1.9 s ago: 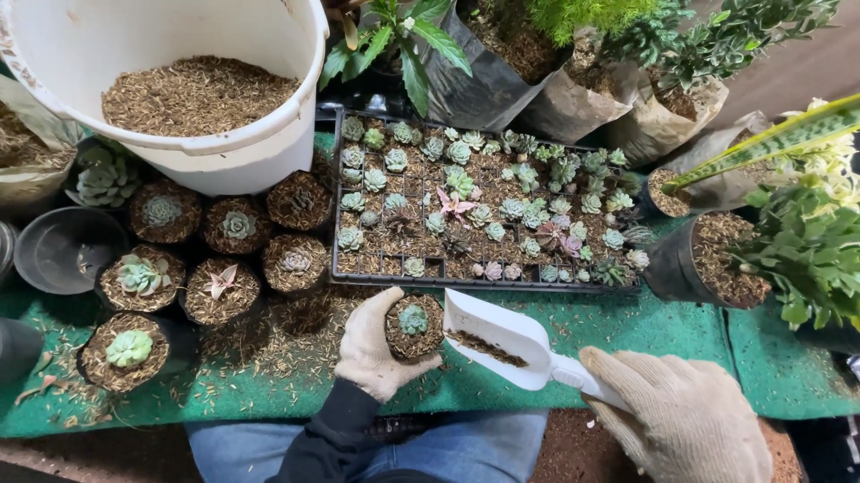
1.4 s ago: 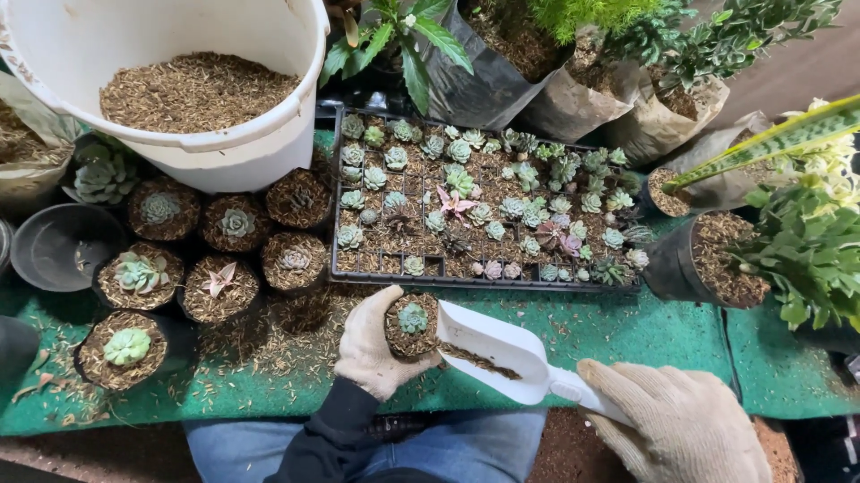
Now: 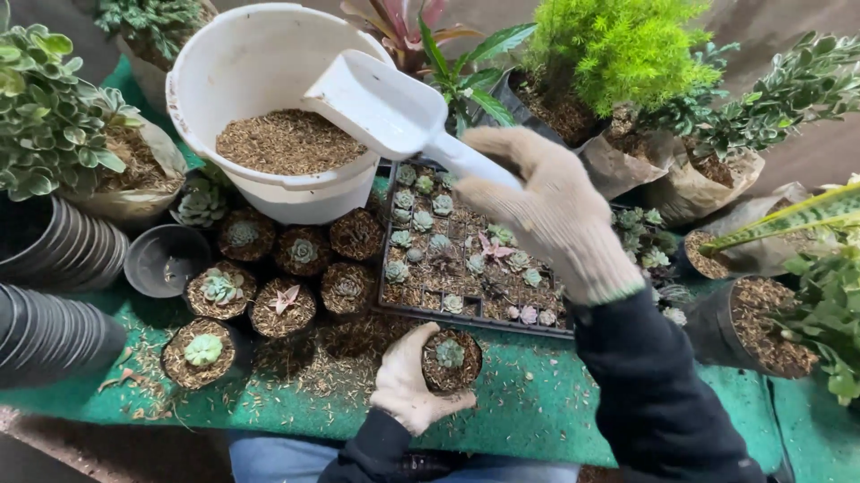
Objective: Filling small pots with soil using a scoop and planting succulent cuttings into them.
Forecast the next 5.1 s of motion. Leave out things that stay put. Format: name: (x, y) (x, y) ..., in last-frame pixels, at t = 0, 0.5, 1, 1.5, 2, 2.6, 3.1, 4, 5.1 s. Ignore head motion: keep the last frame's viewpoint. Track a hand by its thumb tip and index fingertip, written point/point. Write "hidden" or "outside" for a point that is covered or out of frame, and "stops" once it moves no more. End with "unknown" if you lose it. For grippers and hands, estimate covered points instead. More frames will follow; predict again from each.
white plastic scoop: (400, 118) (335, 135) (347, 137) stops
left hand: (474, 397)/(433, 328) (471, 396)/(432, 327) (454, 381)/(432, 326) (453, 370)/(439, 323) (446, 365)/(442, 323) (457, 334)/(455, 329) (452, 327)/(451, 332) (439, 318)/(438, 324) (425, 330)/(424, 325)
right hand: (463, 194)/(464, 147) (361, 118)/(366, 90) (483, 223)/(488, 177) (465, 382)/(474, 335) (466, 373)/(469, 336) (467, 335)/(460, 324) (464, 339)/(457, 326) (451, 326)/(446, 313) (466, 344)/(466, 323)

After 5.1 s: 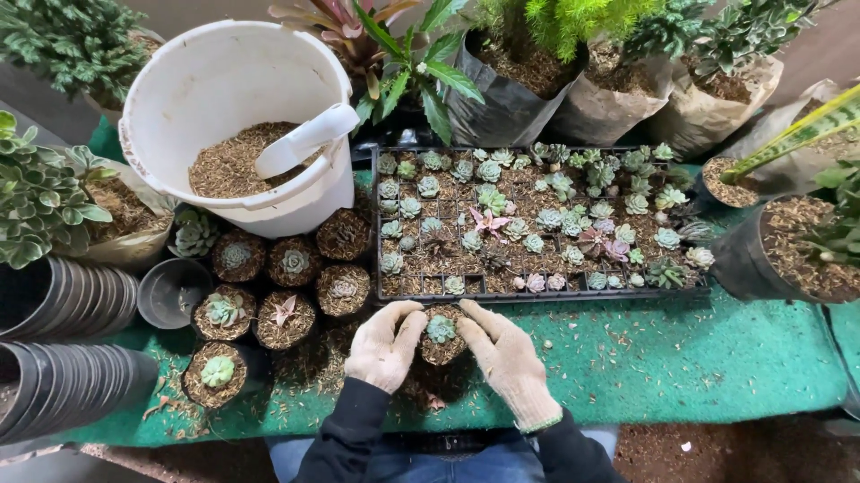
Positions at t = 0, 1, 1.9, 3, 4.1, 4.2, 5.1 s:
left hand: (421, 316)/(422, 310) (410, 325)/(395, 349) (413, 333)/(393, 363) (451, 349)/(457, 381) (438, 357)/(445, 381) (430, 353)/(434, 379) (412, 321)/(407, 328)
right hand: (463, 323)/(464, 302) (419, 387)/(416, 341) (458, 380)/(452, 349) (474, 378)/(448, 347) (465, 362)/(456, 331) (470, 351)/(466, 320) (459, 329)/(466, 328)

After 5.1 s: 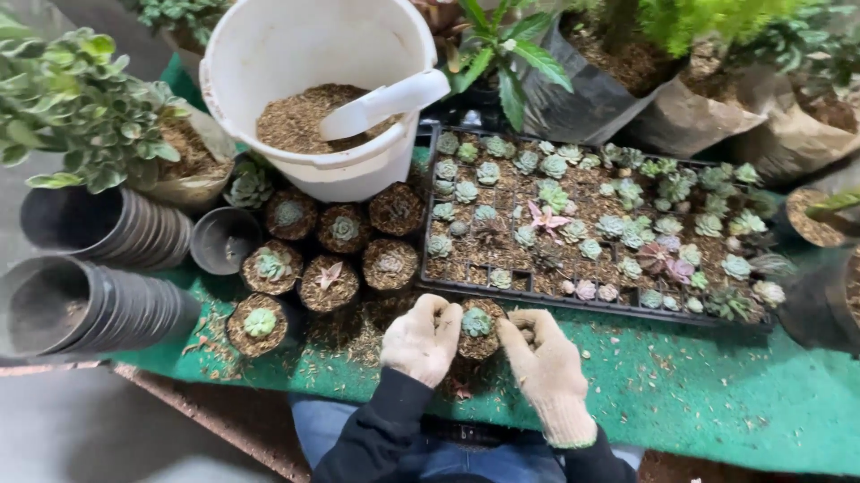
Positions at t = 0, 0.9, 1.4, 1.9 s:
small black pot with blue-green succulent: (477, 330) (347, 348) (329, 345) (314, 343)
left hand: (454, 308)/(445, 314) (317, 333)/(320, 343) (302, 372)/(294, 344) (330, 371)/(282, 348)
right hand: (502, 325)/(508, 325) (371, 330)/(371, 335) (367, 324)/(363, 312) (347, 355)/(347, 310)

